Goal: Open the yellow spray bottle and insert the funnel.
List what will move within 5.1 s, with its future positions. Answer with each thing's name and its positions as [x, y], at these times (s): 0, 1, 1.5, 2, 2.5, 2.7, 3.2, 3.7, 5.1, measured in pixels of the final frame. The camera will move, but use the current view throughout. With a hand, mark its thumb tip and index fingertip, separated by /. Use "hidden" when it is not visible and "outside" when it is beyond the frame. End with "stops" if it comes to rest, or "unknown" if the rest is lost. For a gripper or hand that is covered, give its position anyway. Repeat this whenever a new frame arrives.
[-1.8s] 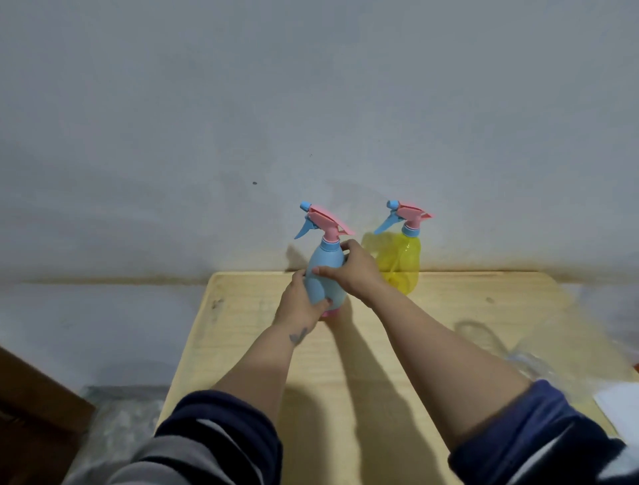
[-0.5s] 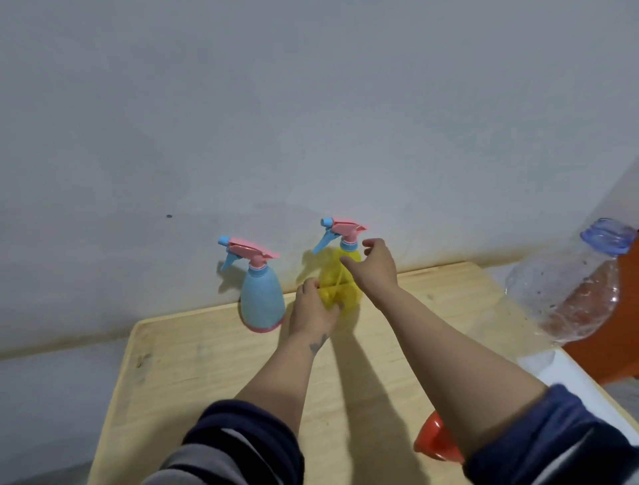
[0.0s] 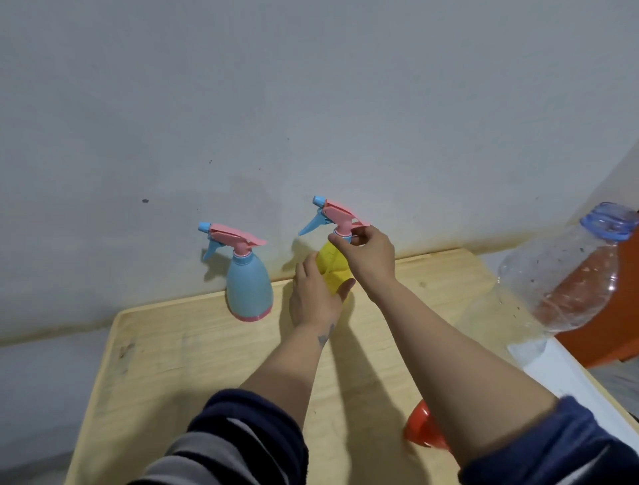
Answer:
yellow spray bottle body: [334, 269] outside outside outside outside outside outside outside outside
pink and blue spray nozzle with tube: [339, 216] [287, 395] [184, 432] [359, 238] [351, 408] [348, 417] [353, 442] [357, 452] [357, 452]
red funnel: [423, 427] [423, 427] [423, 427] [423, 427] [423, 427] [423, 427] [423, 427] [436, 422] [240, 458]
left hand: [352, 275]/[315, 251] outside/[274, 484] outside/[200, 461] outside/[218, 465] [286, 483]/[233, 444] outside/[238, 456] outside/[236, 457] outside/[231, 452] outside/[229, 455]
right hand: [332, 233]/[343, 233] [277, 447]/[259, 422] [191, 438]/[213, 415] [336, 251]/[339, 280] [346, 410]/[358, 411] [344, 416]/[358, 420] [370, 414]/[380, 392] [415, 453]/[452, 408] outside/[283, 387]

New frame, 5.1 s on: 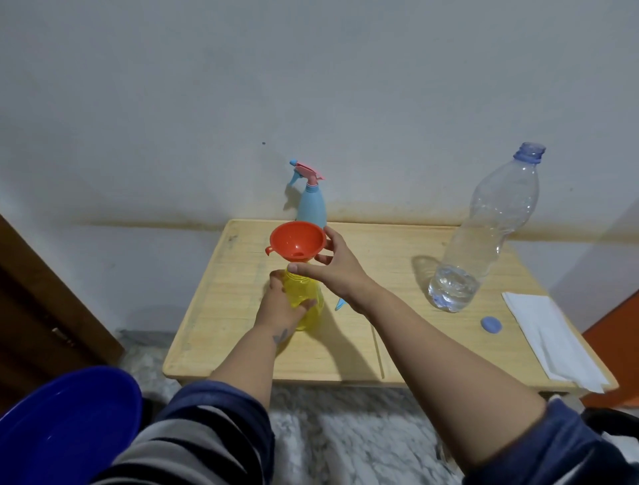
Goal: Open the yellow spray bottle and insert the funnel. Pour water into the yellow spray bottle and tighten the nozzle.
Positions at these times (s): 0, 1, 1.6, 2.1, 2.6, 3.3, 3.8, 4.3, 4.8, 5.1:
large clear plastic bottle: [486, 229] [489, 229] [473, 220] [431, 288] [445, 282] [458, 278] [458, 279] [458, 274] [459, 278] [448, 293]
right hand: [290, 266]/[323, 227] [458, 240]/[508, 226] [439, 238]/[511, 192] [404, 301]/[402, 217] [417, 287]/[385, 211] [425, 283]/[387, 209] [423, 282]/[384, 209] [425, 278]/[384, 208] [427, 282]/[386, 211] [419, 297]/[391, 219]

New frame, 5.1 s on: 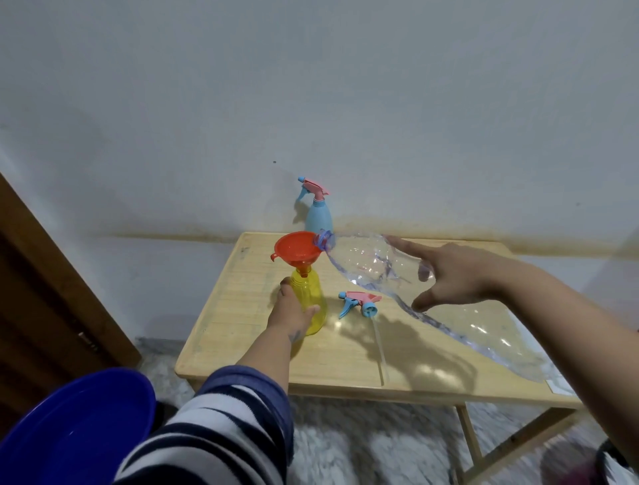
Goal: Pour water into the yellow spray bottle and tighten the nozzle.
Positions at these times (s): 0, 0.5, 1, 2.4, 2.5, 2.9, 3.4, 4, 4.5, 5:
yellow spray bottle body: [308, 299] [310, 300] [307, 301] [307, 306] [306, 304] [306, 297] [311, 282] [306, 268] [294, 278] [315, 299]
pink and blue spray nozzle with tube: [359, 299] [359, 299] [359, 299] [359, 299] [359, 299] [359, 299] [359, 299] [356, 296] [347, 284] [380, 138]
red funnel: [300, 250] [300, 250] [300, 250] [296, 249] [297, 246] [324, 221] [406, 308] [405, 320] stops
large clear plastic bottle: [431, 296] [426, 262] [471, 238] [477, 238] stops
left hand: [317, 305]/[286, 279] [319, 304]/[285, 279] [316, 306]/[289, 280] [315, 309]/[291, 284] [315, 310]/[294, 283] [317, 304]/[296, 273] [324, 284]/[300, 255] [319, 268]/[294, 240] [306, 277]/[282, 250] [329, 298]/[309, 263]
right hand: [410, 302]/[384, 229] [410, 275]/[438, 204] [443, 252]/[514, 211] [279, 265]/[320, 231] [283, 261]/[323, 229] [311, 230]/[352, 208] [385, 313]/[428, 303] [365, 297]/[371, 298] [350, 295]/[355, 294] [371, 155]/[390, 140]

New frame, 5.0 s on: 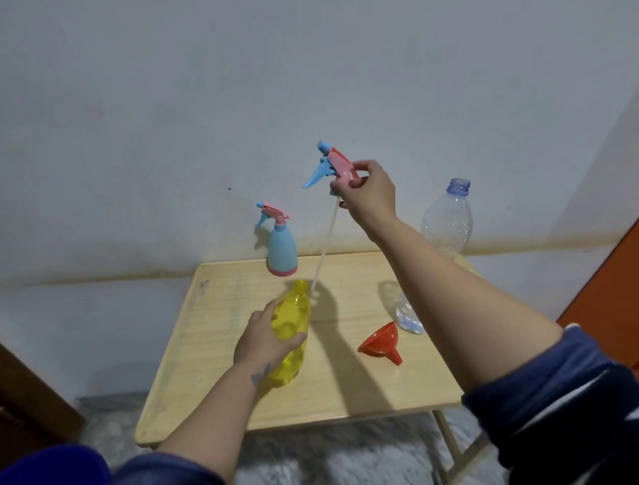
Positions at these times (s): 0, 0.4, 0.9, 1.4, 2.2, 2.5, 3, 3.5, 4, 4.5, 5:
yellow spray bottle body: [291, 332] [309, 331] [318, 315] [326, 319] [323, 312] [317, 308] [316, 303] [311, 304] [315, 305] [343, 322] [394, 389]
pink and blue spray nozzle with tube: [339, 165] [346, 170] [324, 231] [318, 231] [318, 228] [326, 227] [329, 224] [326, 226] [326, 226] [366, 246] [368, 298]
left hand: [305, 330]/[279, 294] [325, 329]/[299, 292] [336, 308]/[307, 278] [335, 308]/[325, 286] [338, 302]/[319, 274] [333, 302]/[309, 269] [333, 297]/[307, 268] [329, 294]/[300, 269] [332, 291]/[300, 270] [333, 295]/[320, 291] [290, 328]/[286, 323]
right hand: [334, 183]/[349, 167] [340, 188]/[357, 169] [318, 253]/[328, 233] [319, 251]/[309, 253] [316, 244]/[312, 249] [317, 258]/[316, 245] [303, 248]/[312, 251] [297, 244]/[317, 246] [306, 245]/[310, 250] [349, 254]/[348, 258] [352, 303]/[355, 315]

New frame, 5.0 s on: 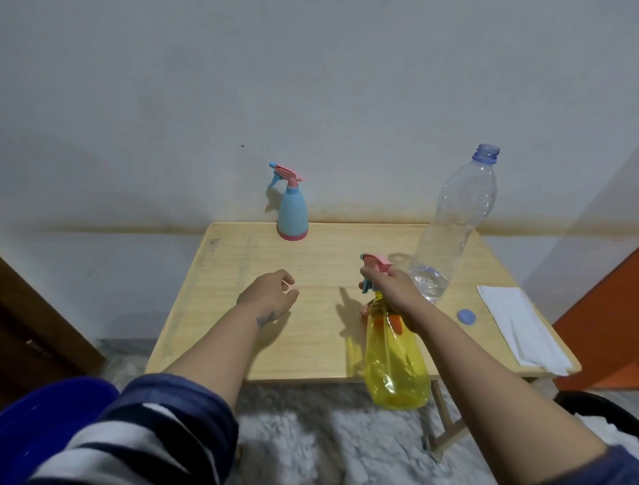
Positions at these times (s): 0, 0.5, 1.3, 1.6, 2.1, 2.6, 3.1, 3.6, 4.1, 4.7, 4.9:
yellow spray bottle body: [393, 355] [383, 375] [387, 401] [384, 363] [372, 278] [361, 242] [347, 213] [344, 208] [349, 212] stops
pink and blue spray nozzle with tube: [376, 265] [371, 279] [339, 306] [360, 272] [375, 190] [369, 174] [349, 170] stops
blue bottle cap: [466, 316] [466, 316] [466, 316] [466, 316] [466, 316] [466, 316] [466, 316] [466, 316] [466, 316] [466, 316] [481, 284]
left hand: [295, 289]/[292, 284] [294, 277]/[292, 268] [279, 303]/[277, 294] [309, 295]/[300, 296] [383, 305]/[348, 268] [373, 258]/[349, 237] [346, 223]/[332, 211] [348, 224]/[335, 211] [344, 229]/[346, 222] [503, 199]/[448, 167] [490, 206]/[448, 171]
right hand: [359, 269]/[361, 281] [364, 278]/[365, 300] [325, 306]/[334, 327] [342, 269]/[342, 272] [356, 188]/[350, 204] [349, 227]/[369, 217] [340, 205]/[354, 192] [335, 205]/[357, 187] [364, 233]/[362, 220] [460, 306]/[455, 298] [467, 323]/[454, 313]

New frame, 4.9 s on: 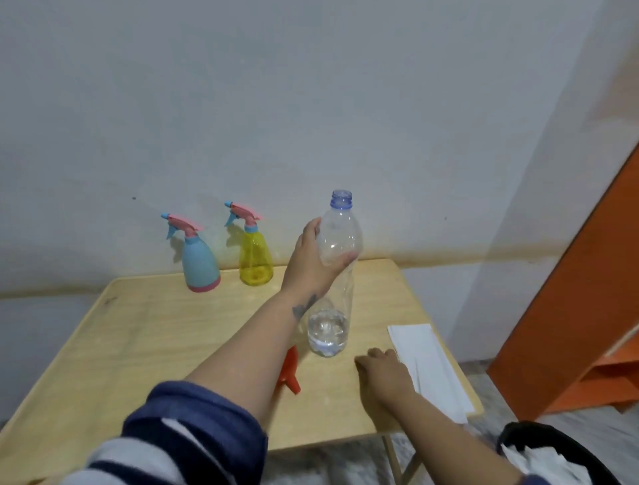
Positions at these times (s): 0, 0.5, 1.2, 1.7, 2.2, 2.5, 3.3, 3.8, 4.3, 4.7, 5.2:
red funnel: [289, 369] [289, 369] [289, 369] [289, 369] [289, 369] [289, 369] [289, 368] [309, 311] [335, 267] stops
large clear plastic bottle: [333, 274] [335, 276] [334, 277] [334, 278] [339, 281] [334, 281] [334, 274] [371, 254] [384, 217] [378, 209] [379, 211]
blue bottle cap: [368, 332] [381, 216] [342, 195] [341, 196] [344, 198] [340, 203] [339, 201] [382, 176] [391, 155] stops
left hand: [355, 253]/[319, 218] [355, 255]/[320, 217] [353, 256]/[318, 217] [352, 255]/[317, 217] [354, 249]/[314, 220] [358, 286]/[298, 232] [290, 367]/[305, 347] [324, 325]/[309, 292] [347, 265]/[325, 256] [340, 269]/[322, 259] [351, 289]/[327, 270]
right hand: [368, 374]/[359, 362] [378, 218]/[375, 206] [346, 198]/[331, 188] [328, 199]/[333, 195] [325, 193]/[350, 199] [317, 217]/[342, 201] [312, 311]/[348, 268] [350, 287]/[384, 247] [365, 240]/[394, 217] [362, 234]/[388, 212] [387, 275]/[398, 258]

